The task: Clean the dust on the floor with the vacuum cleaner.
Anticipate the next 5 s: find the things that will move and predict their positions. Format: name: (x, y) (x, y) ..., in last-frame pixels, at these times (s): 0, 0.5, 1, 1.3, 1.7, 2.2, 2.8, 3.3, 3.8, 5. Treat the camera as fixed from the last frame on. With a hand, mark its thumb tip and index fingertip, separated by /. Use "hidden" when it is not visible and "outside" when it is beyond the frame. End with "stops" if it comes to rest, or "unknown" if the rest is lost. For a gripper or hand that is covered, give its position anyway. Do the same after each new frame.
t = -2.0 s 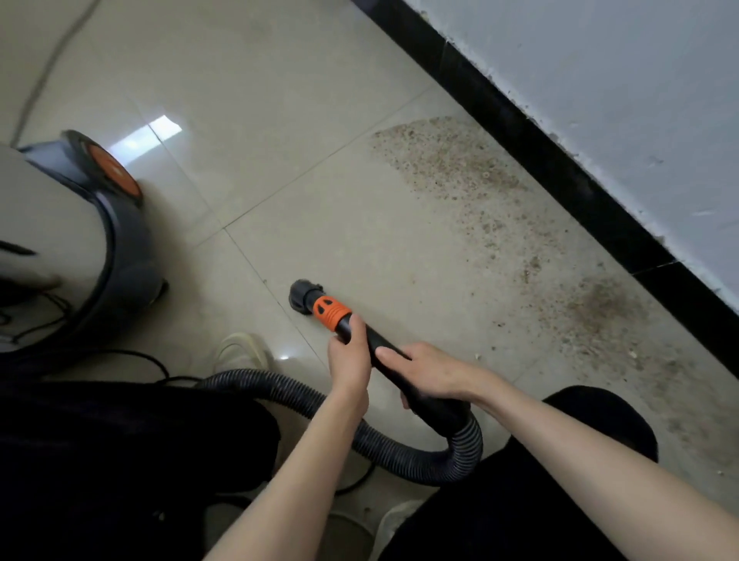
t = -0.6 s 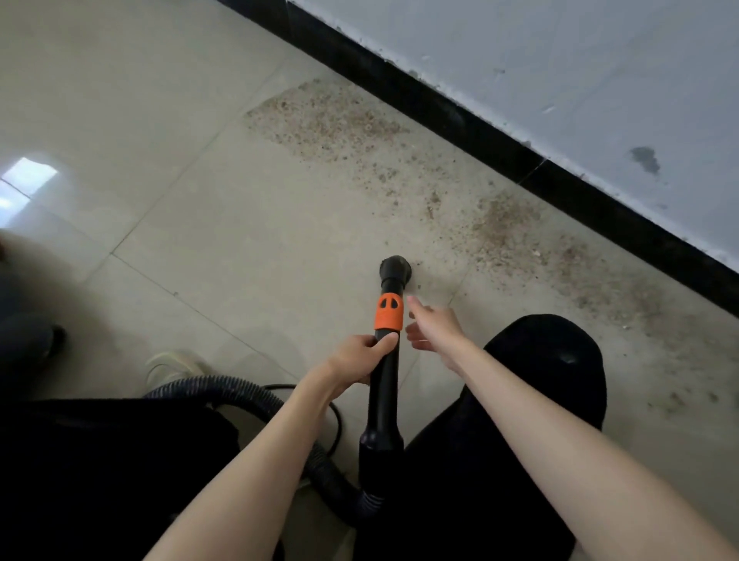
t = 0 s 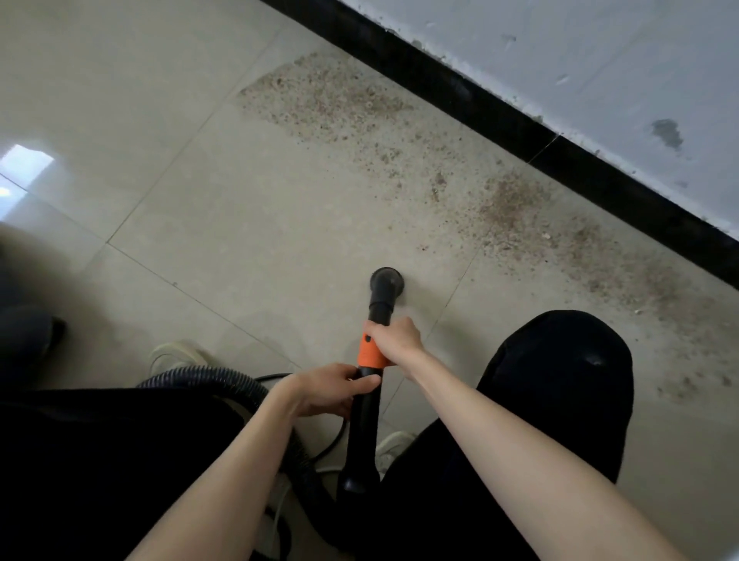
black vacuum hose wand with orange collar and round brush: (366, 396) (363, 336) (294, 216) (253, 160) (272, 126) (299, 106) (319, 121) (336, 117) (322, 122) (315, 150)
left hand: (379, 380)/(377, 391) (366, 311)/(368, 320) (289, 184)/(297, 198) (236, 119)/(248, 141) (251, 85)/(261, 107) (295, 65)/(298, 91) (317, 85)/(322, 113) (348, 83)/(343, 103) (323, 78)/(327, 103) (302, 116)/(313, 137)
right hand: (365, 323)/(375, 330) (345, 264)/(350, 287) (308, 245)/(316, 265) (258, 199)/(280, 201) (275, 156)/(300, 174) (285, 139)/(311, 152) (302, 160)/(329, 170) (320, 143)/(322, 174) (310, 142)/(307, 180) (317, 168)/(339, 199)

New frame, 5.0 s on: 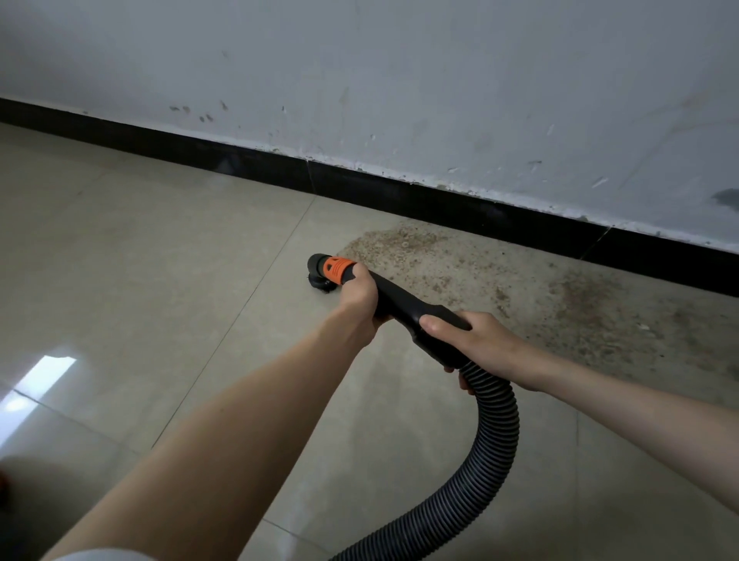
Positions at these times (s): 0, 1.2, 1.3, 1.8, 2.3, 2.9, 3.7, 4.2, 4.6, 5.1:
black vacuum hose wand with orange collar and round brush: (390, 297) (439, 275) (445, 273) (452, 284) (486, 280) (453, 290) (436, 328) (429, 340) (404, 342) (430, 335)
left hand: (364, 268)/(374, 284) (420, 241)/(416, 261) (427, 238)/(422, 259) (445, 248)/(441, 269) (477, 240)/(460, 261) (436, 251)/(426, 274) (414, 290)/(418, 307) (409, 304)/(419, 324) (392, 297)/(394, 317) (422, 289)/(417, 309)
right hand: (420, 317)/(433, 343) (454, 306)/(472, 313) (458, 304)/(478, 310) (462, 320)/(479, 335) (502, 299)/(475, 332) (469, 311)/(459, 359) (466, 359)/(475, 389) (433, 373)/(452, 385) (403, 376)/(429, 379) (430, 363)/(453, 376)

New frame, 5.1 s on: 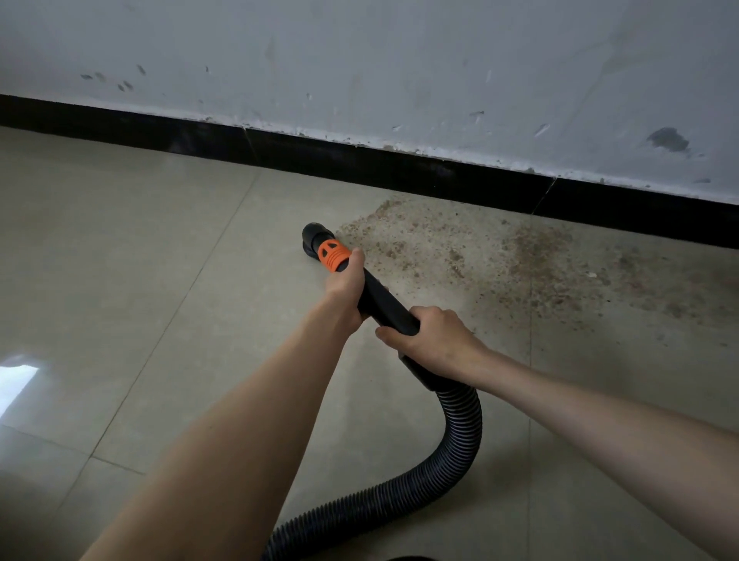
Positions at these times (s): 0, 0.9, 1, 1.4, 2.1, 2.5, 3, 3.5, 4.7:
black vacuum hose wand with orange collar and round brush: (376, 298) (347, 295) (344, 295) (376, 308) (383, 269) (396, 251) (420, 241) (440, 254) (400, 308)
left hand: (366, 253)/(365, 274) (323, 238)/(341, 267) (320, 241)/(342, 267) (348, 257)/(373, 284) (367, 224)/(389, 252) (383, 207)/(402, 236) (414, 200)/(421, 227) (439, 211)/(442, 237) (376, 258)/(390, 282)
right hand: (374, 326)/(400, 337) (348, 290)/(366, 334) (343, 288)/(360, 332) (368, 307)/(393, 348) (377, 267)/(391, 315) (389, 246)/(395, 293) (413, 237)/(409, 286) (439, 252)/(424, 305) (396, 306)/(405, 358)

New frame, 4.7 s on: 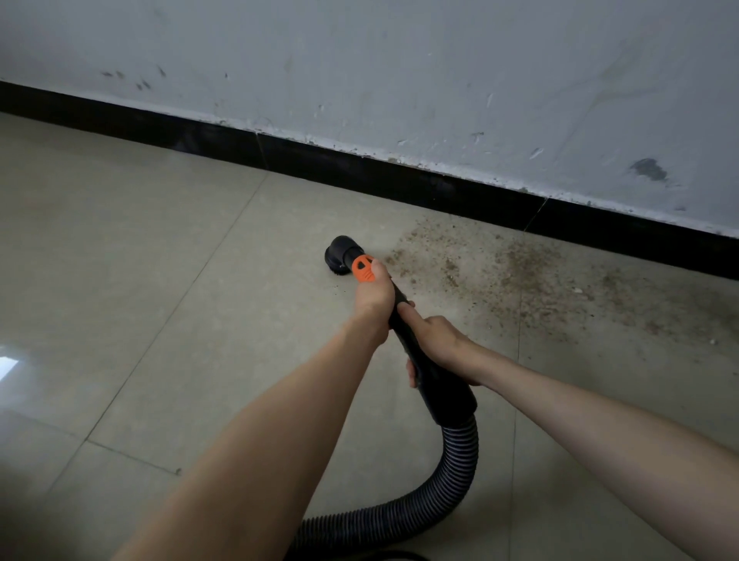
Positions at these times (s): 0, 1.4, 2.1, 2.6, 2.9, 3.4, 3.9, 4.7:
black vacuum hose wand with orange collar and round brush: (398, 309) (457, 384) (441, 424) (415, 444) (435, 455) (461, 465) (462, 399) (422, 309)
left hand: (378, 261)/(389, 285) (433, 321)/(445, 349) (400, 369)/(420, 390) (377, 386)/(400, 413) (405, 389)/(420, 418) (441, 395)/(452, 426) (450, 338)/(458, 374) (412, 261)/(428, 292)
right hand: (395, 306)/(401, 356) (451, 385)/(455, 446) (436, 426)/(469, 501) (414, 452)/(446, 516) (439, 469)/(466, 541) (462, 490)/(482, 557) (459, 412)/(466, 468) (417, 312)/(416, 353)

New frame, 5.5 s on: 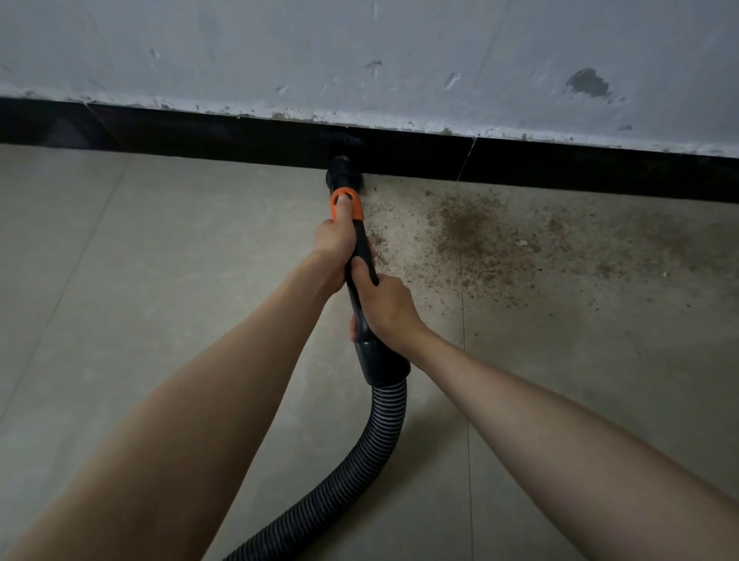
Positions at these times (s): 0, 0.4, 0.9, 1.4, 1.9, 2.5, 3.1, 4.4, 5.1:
black vacuum hose wand with orange collar and round brush: (360, 251) (389, 256) (406, 260) (379, 277) (424, 287) (370, 283) (421, 310) (371, 343) (439, 341)
left hand: (344, 196)/(361, 230) (380, 201)/(395, 236) (400, 200)/(410, 236) (364, 219)/(380, 253) (420, 225)/(423, 263) (352, 220)/(367, 255) (414, 249)/(430, 289) (355, 274)/(375, 311) (439, 276)/(452, 319)
right hand: (352, 259)/(347, 309) (381, 262)/(370, 312) (393, 265)/(378, 313) (370, 285)/(363, 344) (414, 294)/(398, 353) (360, 287)/(357, 347) (412, 316)/(397, 378) (357, 352)/(357, 415) (424, 350)/(404, 408)

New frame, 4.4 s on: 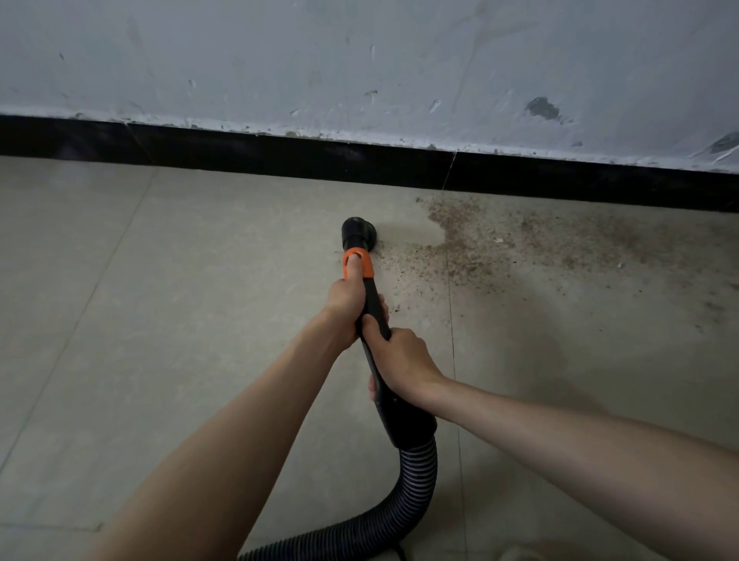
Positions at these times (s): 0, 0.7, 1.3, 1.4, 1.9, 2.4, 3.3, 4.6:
black vacuum hose wand with orange collar and round brush: (373, 310) (429, 308) (330, 318) (331, 326) (394, 343) (428, 339) (399, 369) (411, 410)
left hand: (359, 254)/(375, 286) (427, 256)/(439, 291) (319, 262)/(334, 293) (319, 269)/(338, 301) (388, 283)/(403, 320) (425, 282)/(441, 321) (386, 304)/(404, 340) (393, 336)/(414, 378)
right hand: (362, 314)/(362, 369) (416, 313)/(401, 365) (318, 323)/(321, 379) (321, 332)/(323, 390) (383, 348)/(378, 399) (418, 344)/(408, 399) (388, 376)/(382, 433) (399, 419)/(403, 484)

